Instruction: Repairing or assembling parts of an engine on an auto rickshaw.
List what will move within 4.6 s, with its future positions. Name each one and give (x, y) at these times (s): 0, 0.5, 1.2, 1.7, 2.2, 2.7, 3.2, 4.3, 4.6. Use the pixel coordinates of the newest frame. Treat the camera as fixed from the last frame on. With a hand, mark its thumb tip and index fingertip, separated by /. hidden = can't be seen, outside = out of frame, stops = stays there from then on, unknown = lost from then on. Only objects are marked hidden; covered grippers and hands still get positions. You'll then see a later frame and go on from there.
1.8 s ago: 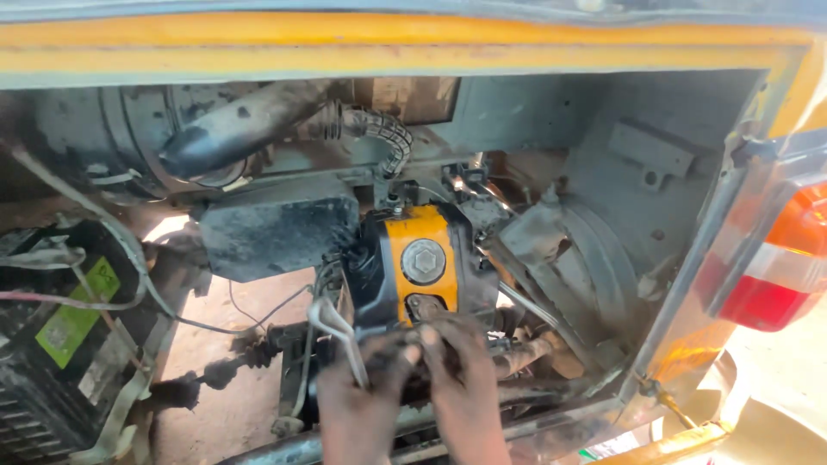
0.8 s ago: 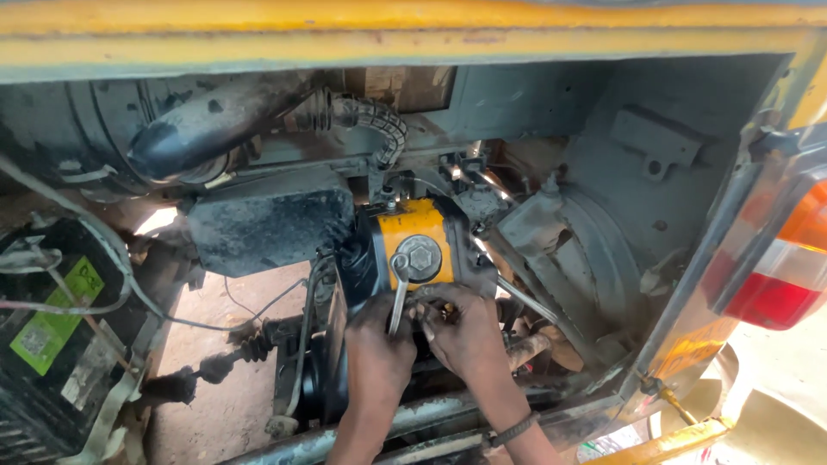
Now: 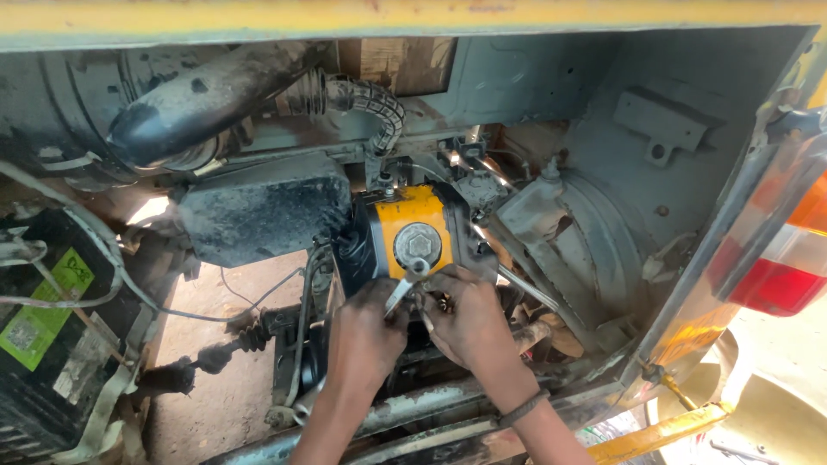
silver double-ended ring spanner: (377, 323) (359, 327) (351, 333) (354, 336) stops
left hand: (396, 307)/(393, 288) (394, 312)/(401, 290) (394, 318)/(400, 290) (395, 322)/(399, 295) (390, 326)/(408, 301) (389, 323)/(402, 287) (391, 332)/(403, 292) (387, 331)/(411, 282) (388, 334)/(409, 292)
right hand: (427, 302)/(426, 284) (428, 303)/(428, 290) (429, 305)/(428, 284) (427, 307)/(431, 291) (438, 308)/(436, 290) (448, 299)/(438, 286) stops

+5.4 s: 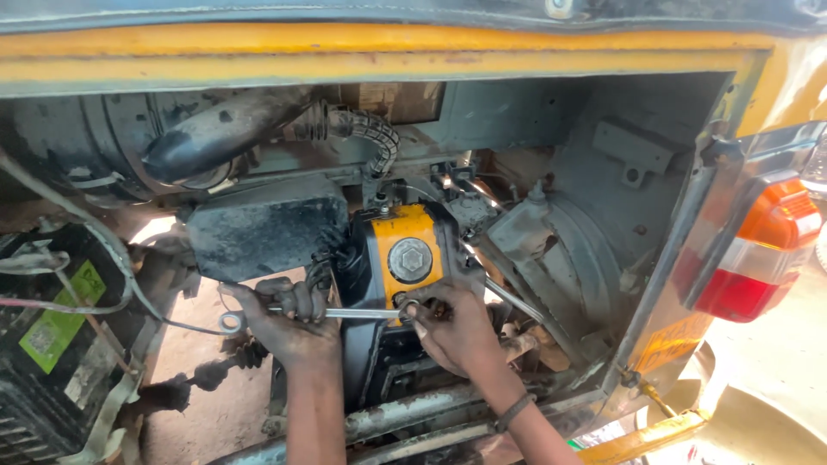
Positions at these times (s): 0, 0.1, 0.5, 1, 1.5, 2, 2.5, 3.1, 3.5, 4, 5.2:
silver double-ended ring spanner: (323, 313) (321, 312) (318, 354) (408, 260) (339, 286) (318, 368) (321, 368) (376, 262) (311, 352) (316, 326) (309, 333)
left hand: (222, 290)/(275, 300) (219, 290)/(272, 300) (295, 332)/(310, 345) (416, 288)/(427, 269) (369, 293)/(376, 290) (313, 352)/(320, 344) (323, 346)/(330, 334) (407, 279)/(413, 271) (309, 341)/(324, 338) (332, 309)/(334, 303) (303, 320)/(322, 319)
right hand: (418, 314)/(416, 296) (411, 310)/(413, 295) (410, 309)/(408, 291) (453, 307)/(450, 291) (482, 303)/(484, 284) (468, 303)/(469, 290) (468, 305)/(470, 292) (494, 309)/(514, 294) (487, 316)/(501, 296) (423, 300)/(444, 241) (394, 313)/(426, 235)

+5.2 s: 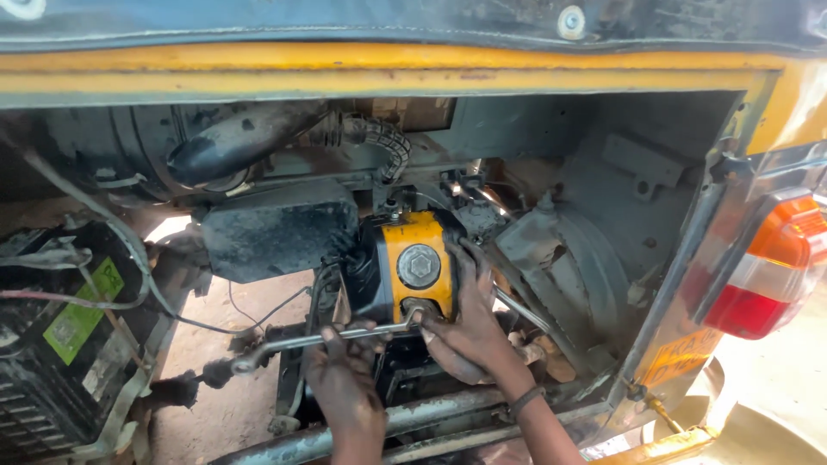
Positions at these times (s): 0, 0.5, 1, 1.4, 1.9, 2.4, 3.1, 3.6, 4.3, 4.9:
silver double-ended ring spanner: (329, 337) (337, 372) (485, 283) (479, 276) (326, 352) (356, 268) (399, 272) (447, 280) (524, 303) (482, 278)
left hand: (325, 324)/(343, 324) (325, 360)/(345, 344) (475, 309)/(463, 308) (473, 321)/(477, 312) (321, 341)/(330, 339) (404, 294)/(398, 277) (421, 271)/(427, 269) (455, 297)/(456, 283) (515, 320)/(526, 307) (484, 284)/(485, 278)
right hand: (414, 321)/(448, 243) (407, 318)/(449, 246) (497, 305)/(528, 276) (502, 295)/(542, 270) (412, 327)/(442, 245) (462, 314)/(487, 257) (488, 302)/(501, 266) (454, 346)/(489, 274) (539, 327)/(580, 298) (503, 287)/(477, 251)

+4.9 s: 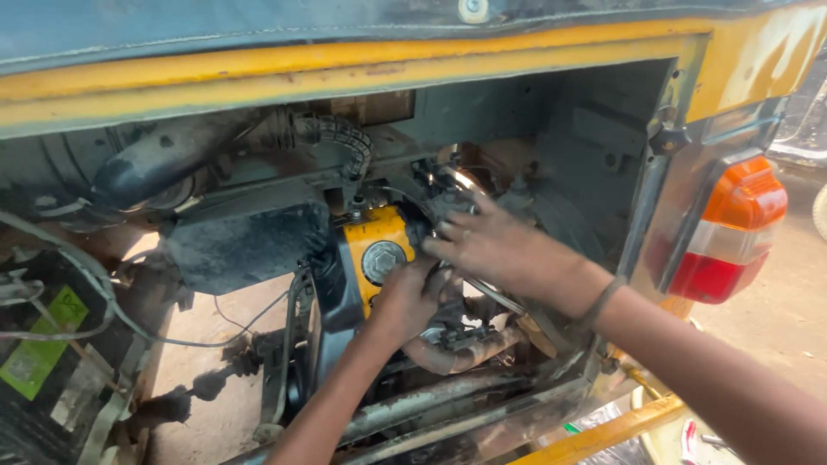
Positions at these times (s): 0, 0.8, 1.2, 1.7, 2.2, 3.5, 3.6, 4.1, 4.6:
silver double-ended ring spanner: (442, 269) (442, 283) (475, 285) (457, 265) (393, 251) (495, 283) (501, 291) (492, 316) (493, 328)
left hand: (446, 274)/(447, 268) (434, 292)/(438, 280) (460, 294)/(470, 275) (452, 280)/(454, 267) (409, 252)/(428, 233) (500, 320)/(496, 316) (499, 332)/(496, 332) (370, 330)/(368, 300) (402, 346)/(416, 305)
right hand: (459, 276)/(432, 242) (434, 332)/(465, 256) (436, 337)/(447, 288) (442, 335)/(453, 270) (433, 322)/(446, 276) (469, 349)/(478, 322) (489, 340)/(497, 308) (527, 310)/(522, 304) (532, 316)/(529, 316)

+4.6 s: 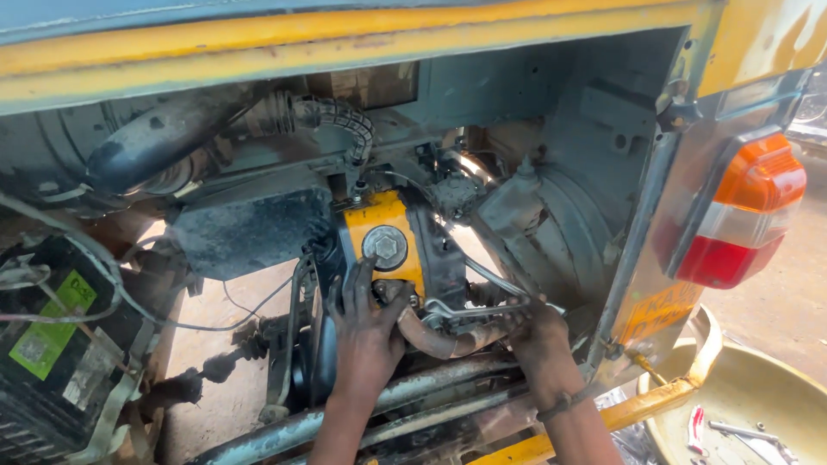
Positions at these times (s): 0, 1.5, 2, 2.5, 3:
silver double-ended ring spanner: (494, 310) (440, 252) (500, 299) (494, 307) (493, 304)
left hand: (399, 328)/(412, 287) (411, 330)/(406, 293) (420, 333)/(414, 293) (417, 335)/(408, 293) (415, 337)/(406, 294)
right hand: (532, 297)/(530, 297) (453, 218)/(452, 212) (545, 280)/(536, 281) (537, 290)/(530, 288) (530, 289)/(521, 286)

